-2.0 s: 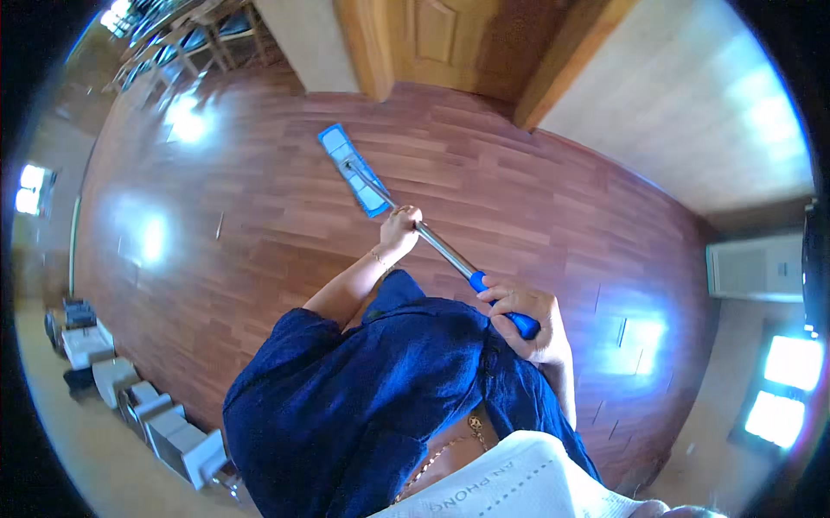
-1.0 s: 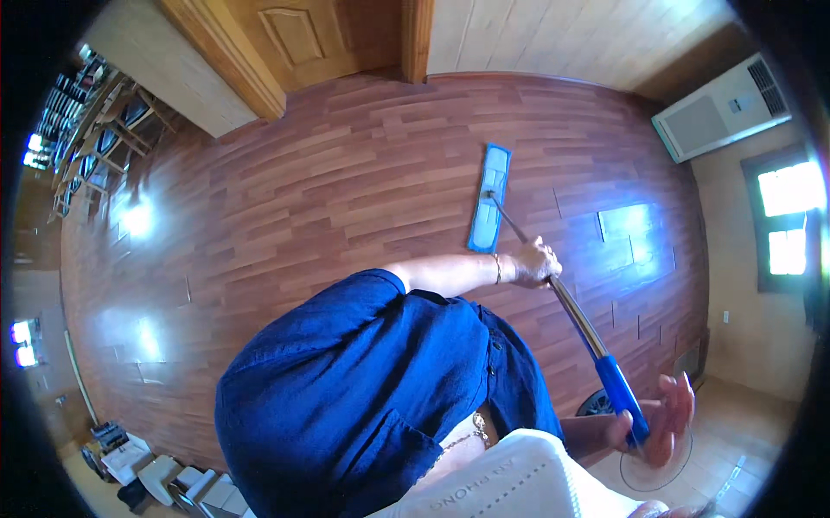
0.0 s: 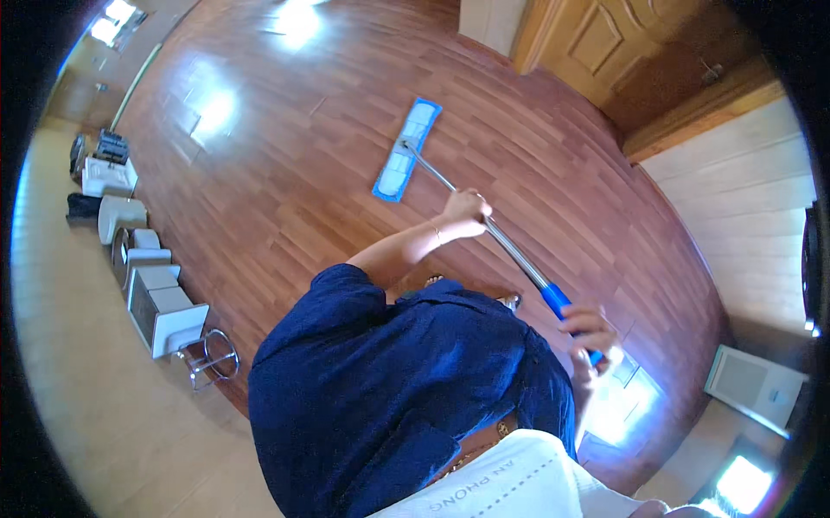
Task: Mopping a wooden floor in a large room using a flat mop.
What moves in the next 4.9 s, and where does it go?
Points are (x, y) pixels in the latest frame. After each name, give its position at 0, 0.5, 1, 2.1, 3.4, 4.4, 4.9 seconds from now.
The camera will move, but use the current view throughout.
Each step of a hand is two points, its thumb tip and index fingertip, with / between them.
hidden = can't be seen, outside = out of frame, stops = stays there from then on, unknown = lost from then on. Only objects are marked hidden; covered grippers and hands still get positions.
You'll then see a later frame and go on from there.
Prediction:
blue flat mop with metal handle: (449, 185) (346, 182) (386, 214) (564, 397) (333, 231) (299, 289) (417, 396)
left hand: (488, 221)/(478, 220) (383, 204)/(373, 203) (425, 236)/(409, 237) (527, 417)/(533, 417) (390, 254)/(380, 253) (348, 293)/(334, 293) (443, 406)/(435, 396)
right hand: (570, 355)/(574, 345) (430, 291)/(430, 273) (505, 336)/(507, 330) outside (379, 392)/(380, 390) (358, 412)/(364, 415) outside

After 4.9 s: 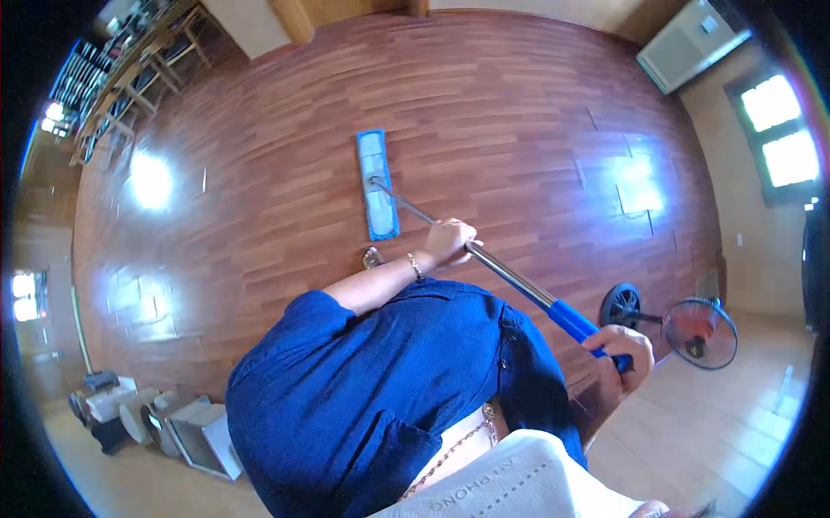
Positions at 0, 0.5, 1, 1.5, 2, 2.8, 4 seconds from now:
blue flat mop with metal handle: (428, 219) (538, 248) (545, 283) (471, 284) (324, 302) (282, 378) (424, 318)
left hand: (479, 246)/(464, 248) (544, 295)/(547, 292) (559, 331)/(561, 327) (526, 305)/(522, 301) (390, 280)/(385, 280) (319, 330)/(317, 346) (489, 288)/(476, 288)
right hand: (598, 357)/(606, 348) (605, 446)/(610, 440) (641, 507)/(653, 494) (710, 427)/(713, 394) (525, 343)/(518, 342) (378, 364)/(373, 370) (670, 359)/(657, 339)

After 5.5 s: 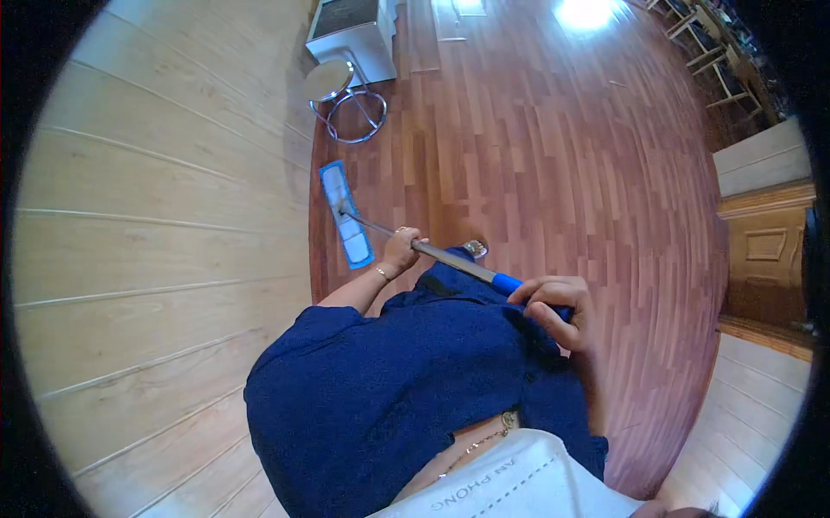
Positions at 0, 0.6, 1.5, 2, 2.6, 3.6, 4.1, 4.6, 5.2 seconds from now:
blue flat mop with metal handle: (389, 233) (476, 178) (562, 186) (562, 178) (543, 177) (580, 229) (600, 332) (554, 363) (552, 402)
left hand: (430, 242)/(417, 245) (500, 211)/(487, 207) (519, 178)/(552, 132) unknown
right hand: (532, 316)/(526, 309) (539, 342)/(557, 321) (488, 243)/(505, 221) (473, 216)/(480, 207) (470, 220)/(478, 208) (500, 204)/(503, 203) (555, 274)/(556, 282) (525, 333)/(527, 342) (532, 377)/(522, 385)

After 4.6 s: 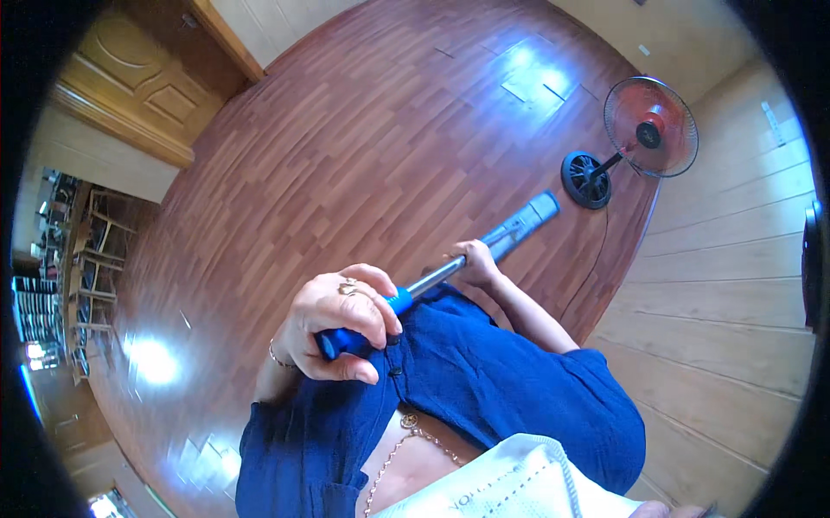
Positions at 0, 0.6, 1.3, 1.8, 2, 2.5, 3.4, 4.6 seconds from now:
blue flat mop with metal handle: (454, 265) (485, 233) (413, 209) (331, 311) (320, 329) (295, 223) (419, 151) (277, 221)
left hand: (380, 382)/(379, 347) (456, 315)/(415, 303) (457, 292)/(436, 302) (523, 383)/(486, 377) (486, 386)/(457, 390) (392, 345)/(354, 330) (357, 178)/(356, 169) (324, 200)/(305, 202)
right hand: (445, 273)/(450, 263) (473, 234)/(487, 236) (406, 226)/(411, 215) (368, 349)/(361, 338) (362, 365)/(353, 356) (324, 277)/(323, 268) (429, 170)/(440, 166) (309, 251)/(290, 246)

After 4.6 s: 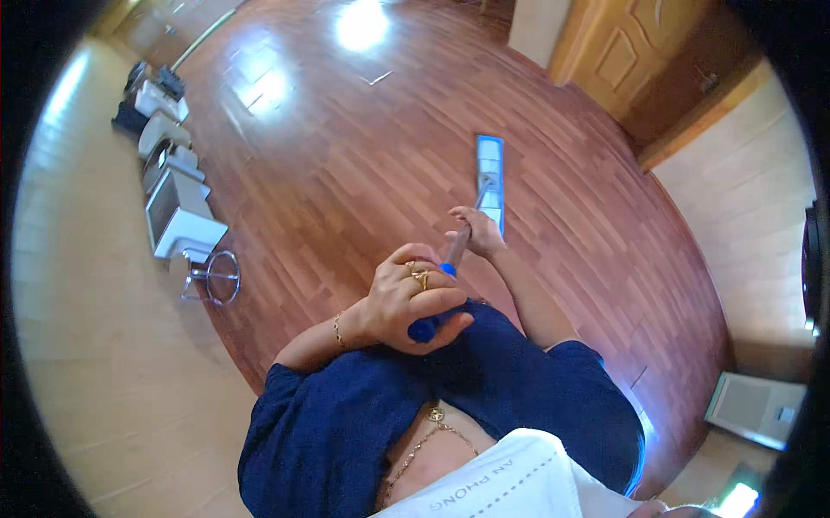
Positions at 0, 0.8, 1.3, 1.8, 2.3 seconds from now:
blue flat mop with metal handle: (471, 220) (328, 243) (410, 187) (500, 203) (547, 256)
left hand: (466, 316)/(462, 302) (372, 370)/(340, 353) (417, 282)/(405, 279) (458, 278)/(458, 267) (480, 281)/(485, 270)
right hand: (447, 236)/(454, 214) (334, 285)/(336, 279) (401, 211)/(398, 210) (489, 211)/(490, 207) (544, 258)/(547, 254)

